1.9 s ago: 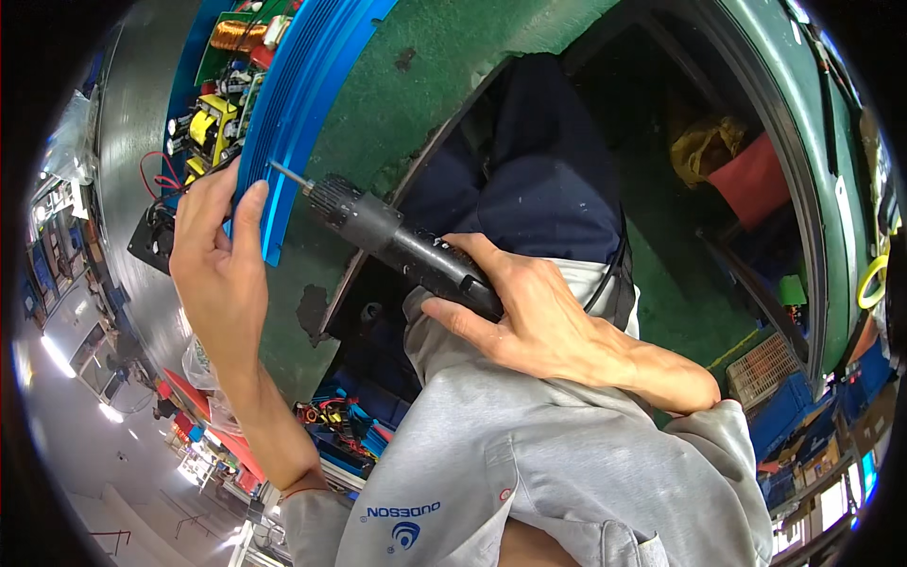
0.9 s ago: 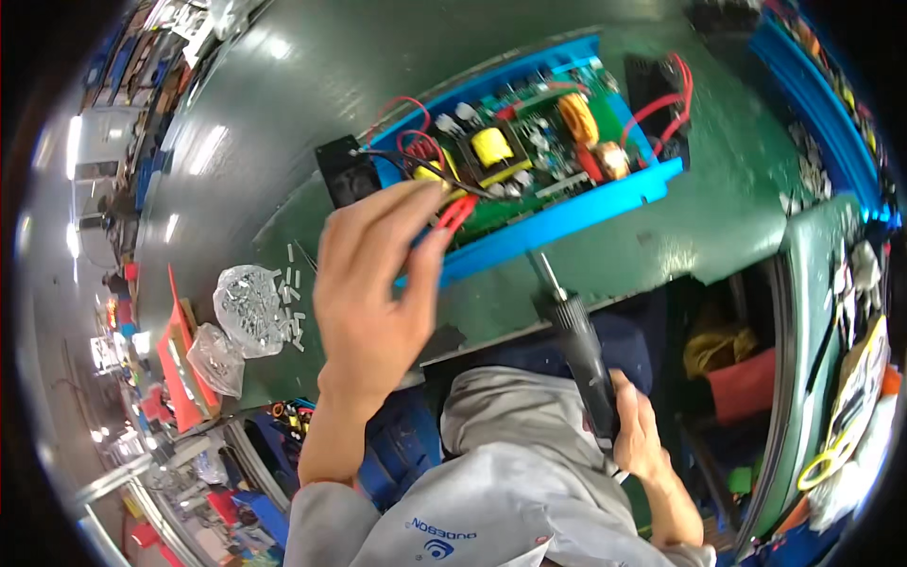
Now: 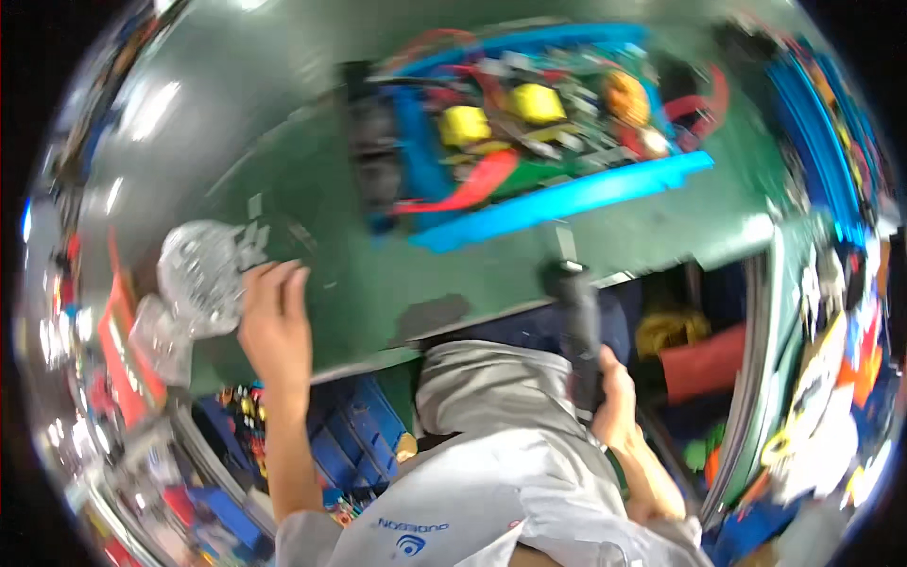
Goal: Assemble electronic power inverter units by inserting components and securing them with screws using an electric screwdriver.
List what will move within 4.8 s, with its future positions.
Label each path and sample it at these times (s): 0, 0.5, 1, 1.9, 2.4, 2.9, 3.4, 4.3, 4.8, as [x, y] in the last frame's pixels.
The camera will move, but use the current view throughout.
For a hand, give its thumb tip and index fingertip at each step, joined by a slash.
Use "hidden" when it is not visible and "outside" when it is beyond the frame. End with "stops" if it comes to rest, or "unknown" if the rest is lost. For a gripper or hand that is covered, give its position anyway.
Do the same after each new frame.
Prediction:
black electric screwdriver: [581, 337] [544, 330] [540, 317] [547, 355] [555, 357] [597, 348] [580, 347] [597, 340] [532, 331]
blue inverter unit with wired end panels: [536, 130] [536, 130] [536, 130] [551, 121] [554, 127] [554, 127] [563, 121] [539, 127] [539, 127]
small metal clamp strip: hidden hidden hidden hidden hidden hidden hidden [254, 230] [241, 195]
left hand: [293, 275]/[286, 266] [460, 139]/[459, 106] [504, 169]/[519, 151] [501, 207]/[503, 197] [506, 235]/[520, 198] [412, 189]/[379, 155] [445, 98]/[441, 35] [252, 243]/[239, 224] [240, 206]/[246, 203]
right hand: [605, 354]/[570, 360] [583, 362]/[555, 343] [585, 352]/[547, 350] [603, 359]/[517, 380] [596, 354]/[513, 371] [637, 371]/[577, 363] [619, 380]/[570, 363] [628, 365]/[583, 347] [575, 360]/[548, 342]

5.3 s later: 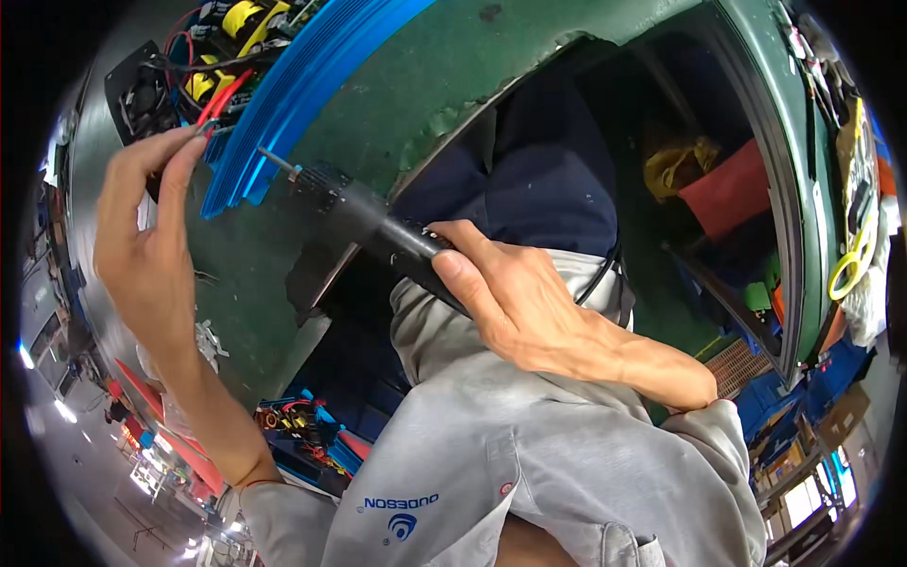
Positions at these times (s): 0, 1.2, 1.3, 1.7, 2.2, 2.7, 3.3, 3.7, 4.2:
black electric screwdriver: [390, 238] [377, 258] [377, 252] [377, 259] [384, 259] [518, 239] [662, 48] hidden hidden
blue inverter unit with wired end panels: [276, 57] [295, 14] [294, 18] [295, 21] [306, 17] [313, 22] [344, 20] [366, 27] [349, 37]
left hand: [186, 154]/[185, 136] [230, 163]/[213, 157] [232, 161]/[216, 154] [230, 195]/[235, 158] [248, 185]/[232, 144] outside outside/[206, 52] [233, 123]/[314, 141] [263, 154]/[376, 139]
right hand: [445, 259]/[435, 239] [458, 240]/[412, 312] [464, 234]/[415, 312] [462, 246]/[416, 309] [459, 251]/[413, 305] [587, 270]/[534, 274] [669, 126]/[647, 100] [630, 69]/outside unknown

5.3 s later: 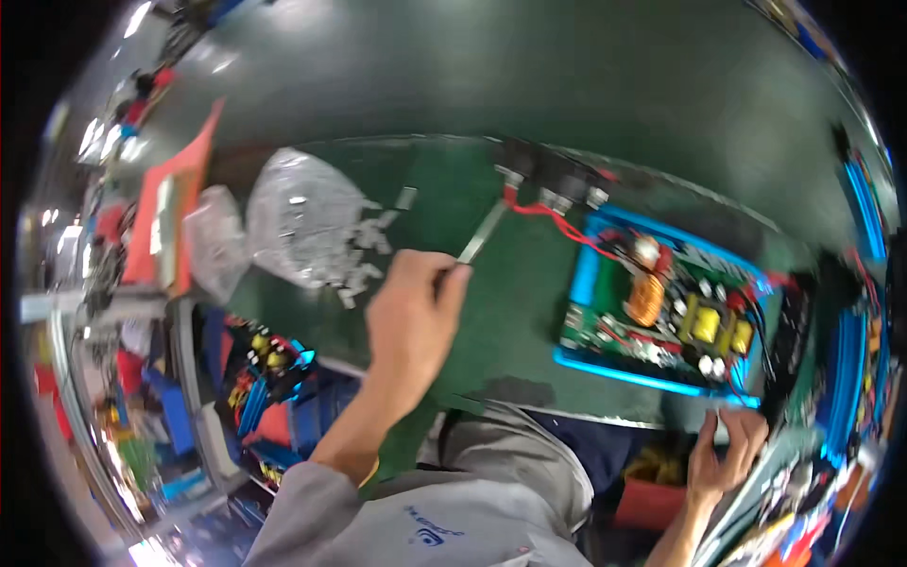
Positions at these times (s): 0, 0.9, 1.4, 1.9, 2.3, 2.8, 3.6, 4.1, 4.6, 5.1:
black electric screwdriver: [790, 381] [790, 381] [790, 381] [790, 381] [783, 399] [693, 455] [642, 453] [636, 464] stops
metal tweezers: [479, 238] [444, 282] [403, 229] [630, 374] [625, 351] [661, 308] [666, 296] [635, 371] [623, 397] [664, 401]
small metal clamp strip: hidden hidden hidden [660, 405] [675, 383] [690, 325] hidden hidden hidden hidden
left hand: [456, 275]/[440, 267] [418, 303]/[411, 275] [419, 277]/[421, 258] [642, 393]/[641, 364] [647, 371]/[646, 357] [682, 331]/[688, 315] [683, 331]/[691, 316] [669, 371]/[694, 366] [663, 382]/[698, 372] [701, 399]/[723, 389]
right hand: [713, 415]/[722, 413] [438, 207]/[435, 194] [618, 401]/[618, 395] [659, 413]/[669, 398] [762, 427]/[781, 424] [653, 485]/[657, 460] [644, 475]/[605, 462] [644, 483]/[587, 481] [654, 494]/[580, 489] [608, 511]/[592, 481]

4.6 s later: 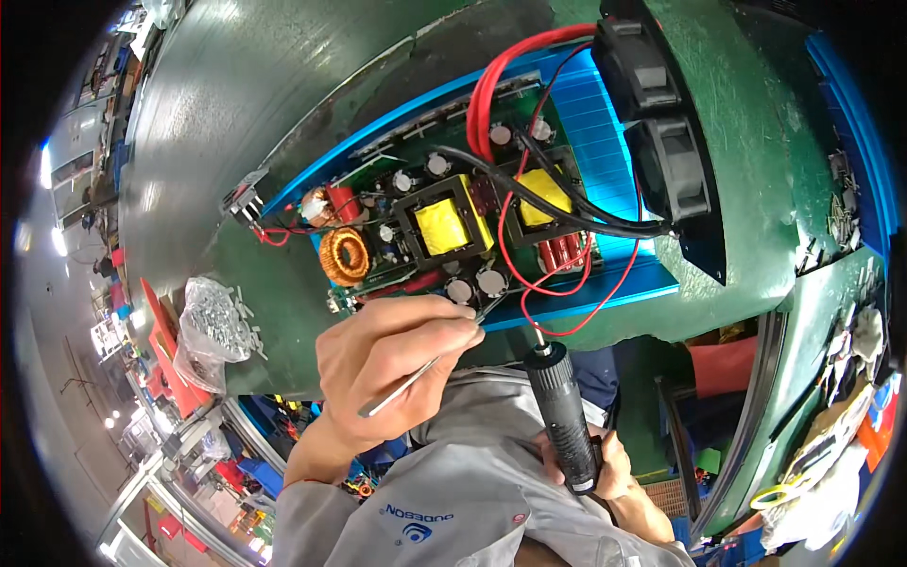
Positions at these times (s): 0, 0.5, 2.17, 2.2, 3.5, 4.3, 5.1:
black electric screwdriver: [561, 415] [548, 420] [567, 417] [568, 408] [529, 426] [526, 432] [511, 414]
blue inverter unit with wired end panels: [468, 213] [468, 213] [468, 213] [468, 213] [456, 211] [470, 190] [455, 190]
metal tweezers: [425, 366] [466, 362] [287, 351] stops
left hand: [467, 332]/[465, 321] [498, 357]/[509, 343] [254, 305]/[242, 295] [249, 301]/[242, 294] [416, 254]/[428, 234] [427, 268]/[416, 263] [434, 327]/[454, 292]
right hand: [610, 437]/[531, 436] [545, 468]/[540, 425] [633, 415]/[599, 374] [628, 411]/[595, 376] [538, 423]/[521, 381] [561, 409]/[499, 407] [574, 420]/[516, 404]

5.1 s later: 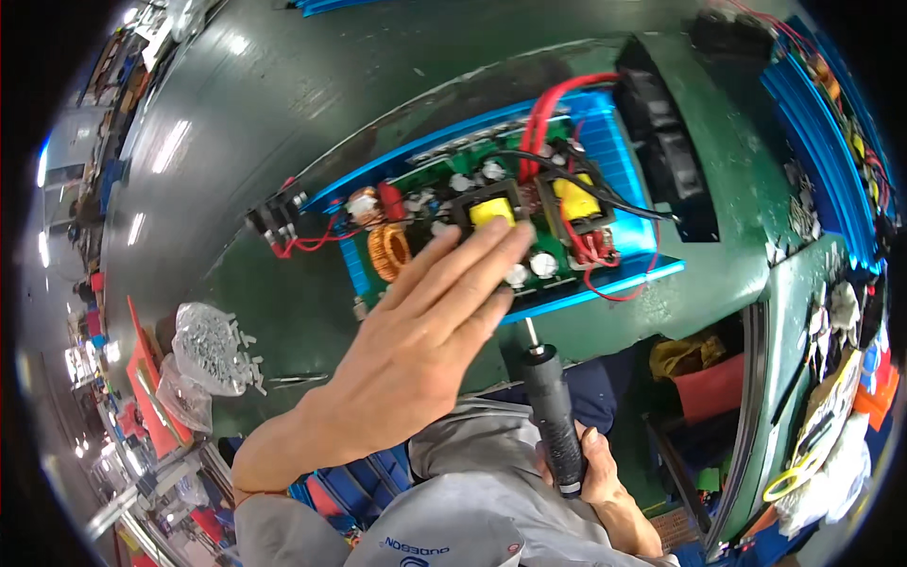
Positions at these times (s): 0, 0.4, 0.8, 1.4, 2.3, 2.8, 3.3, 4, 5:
black electric screwdriver: [553, 415] [613, 392] [573, 396] [519, 402] [523, 422] [537, 423] [575, 402] [480, 412] [484, 420]
blue inverter unit with wired end panels: [496, 213] [490, 230] [490, 230] [490, 230] [511, 210] [513, 207] [465, 237] [465, 237] [504, 237]
left hand: [476, 338]/[499, 300] [432, 312]/[437, 284] [241, 338]/[236, 326] [345, 272]/[340, 243] [448, 302]/[455, 289] [438, 339]/[467, 303] [410, 318]/[415, 278] [219, 305]/[217, 285] [401, 291]/[405, 280]
right hand: [596, 430]/[532, 430] [645, 417]/[593, 398] [601, 430]/[565, 408] [553, 437]/[540, 402] [574, 429]/[507, 435] [589, 427]/[508, 441] [612, 423]/[556, 409] [525, 447]/[503, 415] [537, 432]/[484, 430]

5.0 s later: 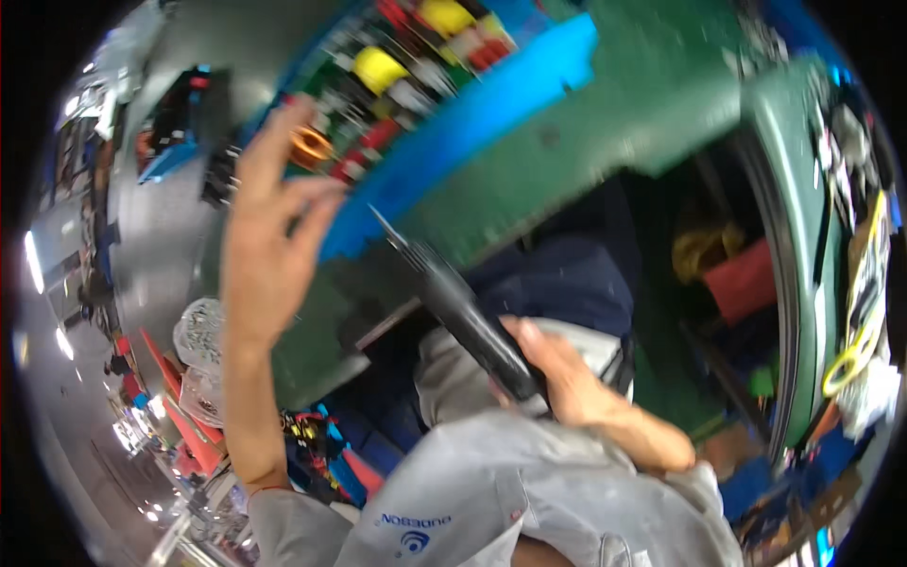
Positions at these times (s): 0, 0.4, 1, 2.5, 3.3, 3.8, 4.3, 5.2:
black electric screwdriver: [468, 323] [486, 330] [466, 322] [491, 298] [481, 312] [535, 236] [628, 83] [602, 63]
blue inverter unit with wired end panels: [404, 106] [400, 87] [377, 101] [407, 88] [398, 91] outside outside outside
blue inverter unit with wired end panels: [173, 130] [173, 130] [173, 130] [173, 130] [173, 130] [173, 130] [181, 199] [164, 231]
left hand: [335, 196]/[335, 184] [359, 214]/[359, 200] [347, 230]/[352, 211] [365, 211]/[367, 193] [371, 253]/[372, 199] [277, 46]/[259, 47] [159, 254]/[167, 256] [159, 246]/[164, 240]
right hand: [526, 321]/[477, 340] [553, 318]/[480, 363] [556, 331]/[491, 358] [524, 367]/[525, 312] [563, 319]/[510, 347] [589, 291]/[585, 253] [639, 192]/[651, 138] [501, 227]/[482, 218]

